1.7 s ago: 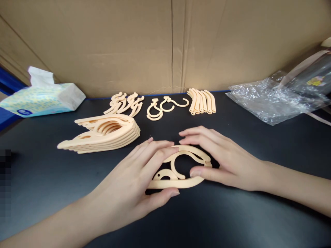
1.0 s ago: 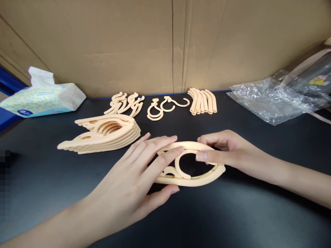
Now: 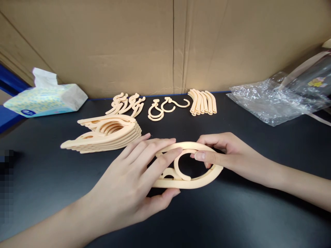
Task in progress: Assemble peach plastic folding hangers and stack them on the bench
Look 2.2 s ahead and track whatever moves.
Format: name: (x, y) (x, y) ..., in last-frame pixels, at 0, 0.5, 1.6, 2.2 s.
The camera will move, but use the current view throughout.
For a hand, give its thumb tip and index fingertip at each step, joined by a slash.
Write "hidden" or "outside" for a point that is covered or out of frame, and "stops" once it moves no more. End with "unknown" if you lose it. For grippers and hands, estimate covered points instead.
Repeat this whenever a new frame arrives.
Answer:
assembled peach folding hanger: (184, 165) (184, 167) (179, 170) (176, 177)
left hand: (172, 180)/(181, 153) (174, 185)/(181, 153) (174, 188)/(178, 149) (176, 199)/(185, 158)
right hand: (192, 156)/(204, 164) (193, 156)/(205, 164) (195, 200)/(179, 141) (193, 211)/(176, 147)

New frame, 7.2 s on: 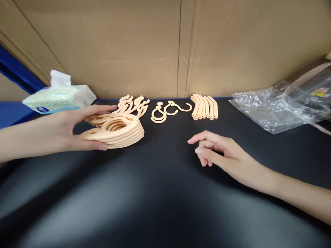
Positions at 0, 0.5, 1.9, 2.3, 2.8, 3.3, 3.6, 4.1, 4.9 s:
left hand: (108, 143)/(110, 108) (103, 144)/(108, 108) (99, 144)/(108, 110) (94, 145)/(101, 109) (96, 144)/(104, 110) unknown
right hand: (197, 149)/(190, 147) (197, 149)/(190, 147) (196, 149)/(189, 147) (196, 149)/(189, 147) (196, 149)/(189, 147) (196, 149)/(189, 148) (195, 148)/(188, 146) (193, 147)/(187, 146) (215, 110)/(214, 111)

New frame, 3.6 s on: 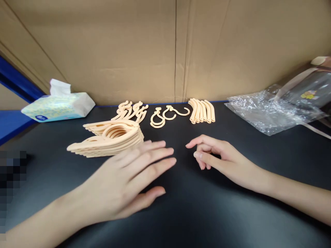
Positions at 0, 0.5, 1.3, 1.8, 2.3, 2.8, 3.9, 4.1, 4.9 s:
pair of long peach hanger arms: (210, 110) (210, 110) (208, 111) (216, 112) (219, 109) (218, 103) (183, 146) (183, 145) (181, 141)
left hand: (159, 180)/(172, 160) (157, 180)/(170, 168) (154, 178)/(168, 169) (153, 178)/(167, 170) (154, 176)/(167, 169) (155, 176)/(168, 169) (160, 173)/(170, 160) (159, 173)/(169, 160) (160, 174)/(167, 157)
right hand: (195, 152)/(188, 150) (193, 152)/(186, 151) (212, 115)/(211, 115) (212, 111)/(216, 111) (223, 112)/(226, 110) (224, 109)/(231, 105) (191, 148)/(194, 147) (189, 148)/(195, 146) (187, 144)/(191, 146)

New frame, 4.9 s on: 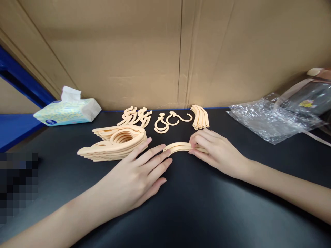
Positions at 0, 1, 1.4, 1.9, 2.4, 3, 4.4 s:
pair of long peach hanger arms: (187, 146) (188, 149) (188, 149) (188, 149) (188, 149) (188, 149) (195, 185)
peach hanger hook: (183, 118) (182, 119) (182, 118) (180, 131) (166, 174) (167, 190) (163, 166)
left hand: (167, 178)/(174, 161) (167, 194)/(179, 185) (167, 193)/(178, 185) (158, 179)/(171, 164) (161, 186)/(168, 179) (162, 193)/(163, 187) (160, 178)/(162, 175)
right hand: (192, 149)/(196, 151) (185, 120)/(187, 119) (185, 117)/(187, 119) (172, 129)/(180, 133) (174, 185)/(184, 186) (169, 191)/(181, 188) (192, 192)/(199, 187)

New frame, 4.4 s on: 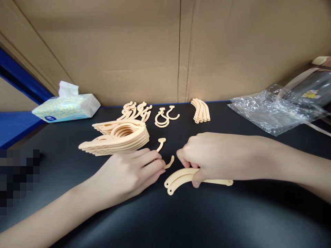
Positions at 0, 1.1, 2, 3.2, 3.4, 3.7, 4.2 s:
pair of short curved peach hanger pieces: (146, 114) (146, 114) (146, 114) (145, 115) (144, 117) (143, 118) (137, 116)
right hand: (194, 182)/(201, 177) (174, 128)/(175, 125) (140, 112)/(136, 108) (149, 110)/(144, 107) (145, 122)/(144, 113) (144, 124)/(142, 117) (145, 120)/(141, 117)

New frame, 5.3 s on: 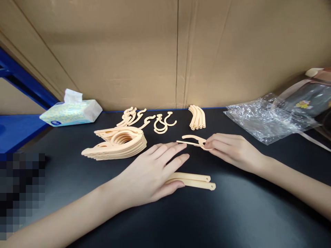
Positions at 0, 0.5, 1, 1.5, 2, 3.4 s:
pair of short curved peach hanger pieces: (195, 142) (194, 149) (188, 155) (187, 154) (186, 153) (184, 152)
left hand: (182, 182)/(187, 159) (179, 182)/(182, 162) (177, 180)/(176, 159) (178, 186)/(181, 162) (176, 178)/(179, 160) (173, 170)/(179, 158)
right hand: (209, 150)/(206, 152) (210, 155)/(204, 156) (202, 152)/(200, 150) (201, 152)/(198, 153) (205, 153)/(200, 155) (204, 152)/(199, 153)

